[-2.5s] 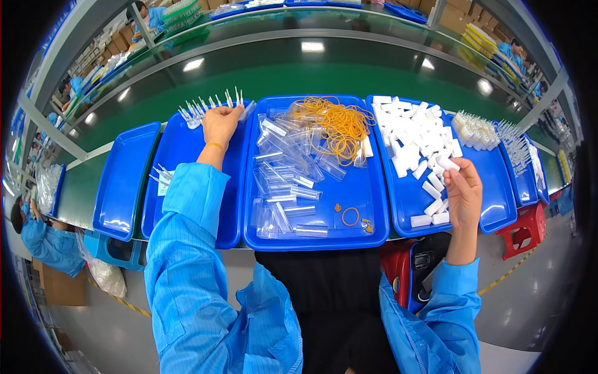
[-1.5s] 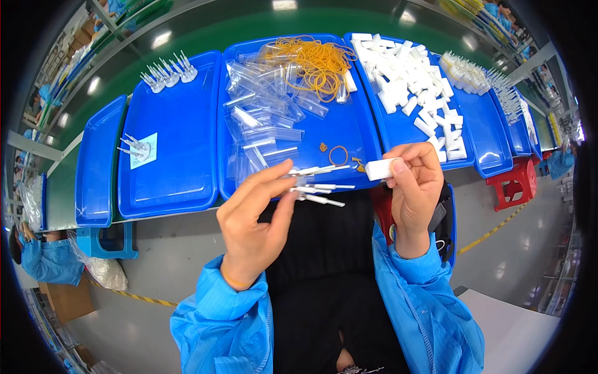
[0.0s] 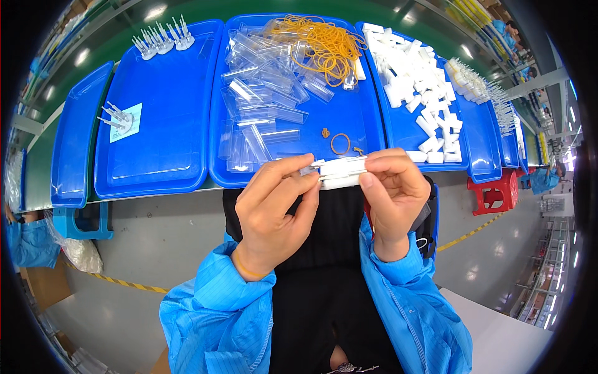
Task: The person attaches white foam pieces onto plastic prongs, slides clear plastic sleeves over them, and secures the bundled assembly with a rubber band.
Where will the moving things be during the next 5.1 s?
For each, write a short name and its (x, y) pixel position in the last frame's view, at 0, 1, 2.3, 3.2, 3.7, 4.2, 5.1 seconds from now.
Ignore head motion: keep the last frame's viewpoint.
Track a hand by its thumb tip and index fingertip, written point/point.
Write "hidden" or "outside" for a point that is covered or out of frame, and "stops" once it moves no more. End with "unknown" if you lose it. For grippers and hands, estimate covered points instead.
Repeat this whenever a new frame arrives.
plastic prong holder: (318, 171) (320, 171) (312, 165) (318, 166) (315, 158) stops
white foam piece: (341, 177) (315, 184) (330, 182) (326, 180) (323, 179) (319, 180) (324, 176)
white foam piece: hidden hidden (338, 167) (334, 169) (332, 163) (323, 164) (339, 165)
white foam piece: hidden hidden hidden hidden (401, 98) (404, 95) (352, 152)
left hand: (310, 182)/(312, 174) (298, 194)/(305, 167) (306, 177)/(306, 172) (305, 192)/(320, 166) (304, 178)/(304, 165) (294, 177)/(294, 168) (298, 174)/(297, 169)
right hand: (361, 173)/(369, 163) (400, 131)/(400, 114) (352, 173)/(364, 160) (347, 179)/(351, 167) (399, 109)/(403, 97) (404, 105)/(405, 93) (368, 156)/(377, 146)

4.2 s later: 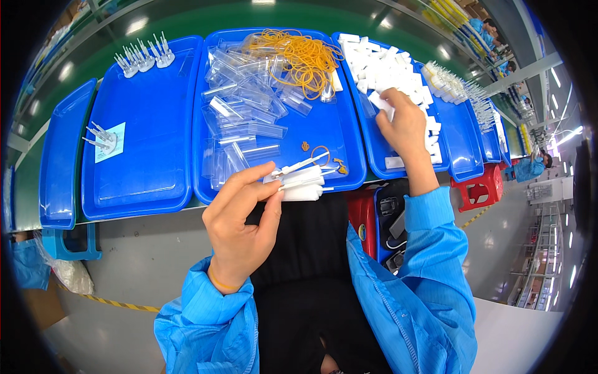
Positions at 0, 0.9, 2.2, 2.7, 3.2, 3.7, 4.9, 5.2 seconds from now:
white foam piece: (301, 194) (305, 190) (299, 191) (307, 190) (302, 185) (306, 190) (300, 186) (298, 181)
white foam piece: (304, 178) (319, 178) (306, 183) (309, 180) (304, 177) hidden hidden hidden
white foam piece: (381, 103) (332, 165) (302, 169) (302, 165) (296, 161) (299, 161) (291, 161) (288, 155)
white foam piece: hidden hidden hidden (408, 110) (382, 131) (308, 174) (304, 176) (298, 170)
white foam piece: hidden hidden hidden hidden (330, 157) (330, 157) (350, 130) (348, 156)
left hand: (276, 192)/(275, 184) (280, 189)/(279, 185) (276, 203)/(286, 174) (283, 188)/(285, 177) (275, 184)/(276, 175) (280, 188)/(282, 181) (276, 183)/(277, 175) (272, 180)/(273, 172)
right hand: (381, 113)/(382, 100) (348, 167)/(356, 157) (380, 130)/(382, 117) (411, 114)/(413, 107) (393, 130)/(393, 116) (325, 184)/(331, 168) (348, 140)/(347, 132) (354, 164)/(354, 151)

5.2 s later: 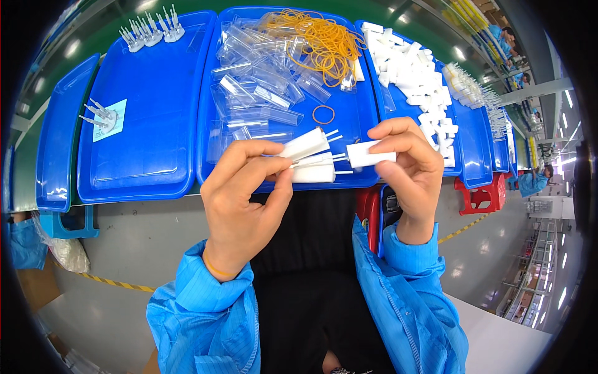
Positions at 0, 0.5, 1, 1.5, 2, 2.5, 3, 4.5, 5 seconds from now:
plastic prong holder: (304, 160) (308, 163) (314, 170) (328, 172) (269, 183) (269, 188) (278, 183) (285, 175) (283, 180)
white foam piece: (313, 175) (317, 179) (323, 186) hidden hidden hidden hidden hidden hidden
white foam piece: (305, 145) (307, 148) (320, 150) hidden hidden hidden hidden hidden hidden
white foam piece: (370, 153) (346, 161) (329, 167) hidden hidden hidden hidden hidden hidden
clear plastic sleeve: hidden (313, 89) (313, 89) (313, 89) (317, 88) (359, 121) (378, 165) (316, 237) (363, 183)
left hand: (284, 171)/(288, 163) (290, 176)/(294, 166) (301, 187)/(305, 163) (316, 199)/(311, 163) (284, 207)/(265, 159) (281, 214)/(270, 168) (288, 205)/(275, 163) (296, 201)/(298, 174) (297, 199)/(284, 176)
right hand: (374, 162)/(376, 149) (356, 161)/(363, 146) (343, 174)/(350, 155) (339, 178)/(361, 112) (316, 101)/(322, 86) (358, 130)/(366, 109) (404, 157)/(376, 143) (326, 224)/(311, 175) (391, 184)/(389, 164)

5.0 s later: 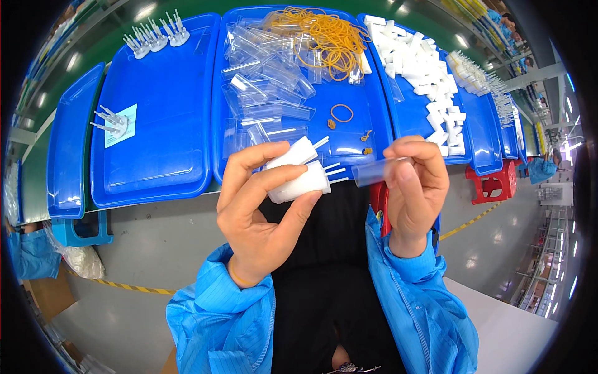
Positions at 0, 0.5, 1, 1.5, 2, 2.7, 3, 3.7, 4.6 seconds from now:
plastic prong holder: (299, 172) (302, 170) (299, 170) (303, 173) (311, 158) (271, 149) (266, 164) (273, 166) (276, 162)
clear plastic sleeve: (377, 171) (352, 172) (351, 168) (353, 168) (347, 139) (279, 151) hidden hidden hidden
clear plastic sleeve: hidden hidden hidden hidden hidden hidden (298, 110) (295, 109) (352, 152)
left hand: (314, 190)/(300, 168) (318, 189)/(305, 165) (315, 190)/(308, 163) (316, 191)/(317, 170) (311, 183)/(324, 148) (274, 175)/(254, 137) (259, 185)/(249, 165) (274, 187)/(264, 164) (287, 183)/(274, 161)
right hand: (404, 171)/(400, 152) (375, 172)/(377, 154) (376, 170)/(376, 152) (372, 165)/(375, 147) (301, 188)/(373, 112) (345, 140)/(350, 107) (341, 124)/(336, 115) (314, 118)/(313, 109) (368, 150)/(363, 129)

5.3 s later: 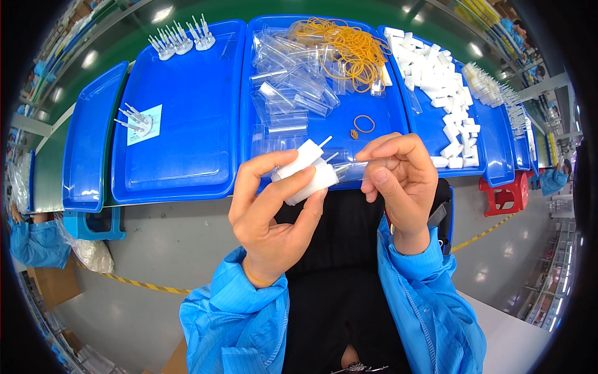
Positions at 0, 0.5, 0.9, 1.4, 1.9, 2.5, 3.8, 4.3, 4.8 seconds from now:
plastic prong holder: (306, 173) (312, 174) (321, 166) (329, 163) (291, 159) (303, 172) (306, 181) (303, 181) (319, 174)
clear plastic sleeve: (357, 169) (358, 168) (360, 157) (336, 156) (297, 160) hidden hidden hidden hidden
clear plastic sleeve: hidden hidden hidden hidden (332, 156) (348, 167) (360, 171) (351, 175) (352, 163)
left hand: (315, 189)/(309, 169) (317, 190)/(325, 171) (326, 189)/(332, 162) (335, 183)/(317, 154) (301, 180)/(275, 144) (318, 196)/(307, 187) (319, 193)/(307, 173) (314, 192)/(310, 171) (319, 205)/(325, 161)
right hand: (371, 173)/(374, 153) (372, 169)/(377, 148) (357, 162)/(371, 127) (323, 191)/(353, 130) (329, 171)/(337, 134) (352, 178)/(348, 160) (376, 166)/(376, 146) (363, 178)/(363, 159) (359, 168)/(374, 129)

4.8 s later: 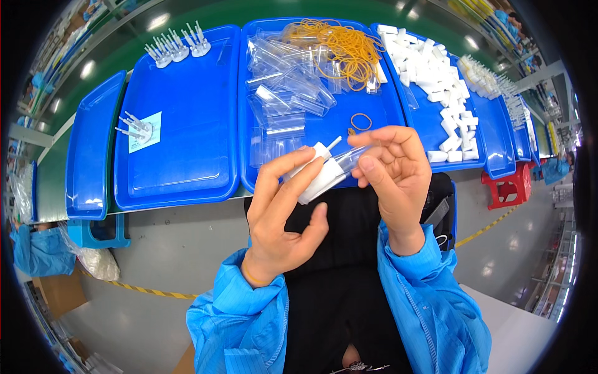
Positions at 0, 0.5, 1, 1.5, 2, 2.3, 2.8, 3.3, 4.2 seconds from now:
plastic prong holder: (317, 173) (327, 173) (333, 173) (332, 188) (340, 202) (344, 205) (342, 202) (303, 188) (304, 184)
clear plastic sleeve: (349, 161) (349, 145) (337, 169) (339, 192) (345, 204) (348, 207) (347, 205) (314, 196) (314, 191)
clear plastic sleeve: hidden hidden hidden hidden hidden hidden hidden (318, 101) (369, 111)
left hand: (318, 204)/(322, 160) (330, 192)/(325, 161) (345, 198)/(326, 166) (330, 212)/(310, 176) (339, 225)/(321, 178) (344, 227)/(328, 178) (341, 226)/(325, 183) (307, 216)/(291, 174) (311, 208)/(293, 196)
right hand: (356, 166)/(369, 126) (323, 200)/(363, 115) (322, 200)/(349, 138) (372, 186)/(407, 126) (365, 191)/(391, 180) (366, 194)/(394, 192) (363, 192)/(383, 195) (337, 115)/(333, 96) (366, 125)/(367, 102)

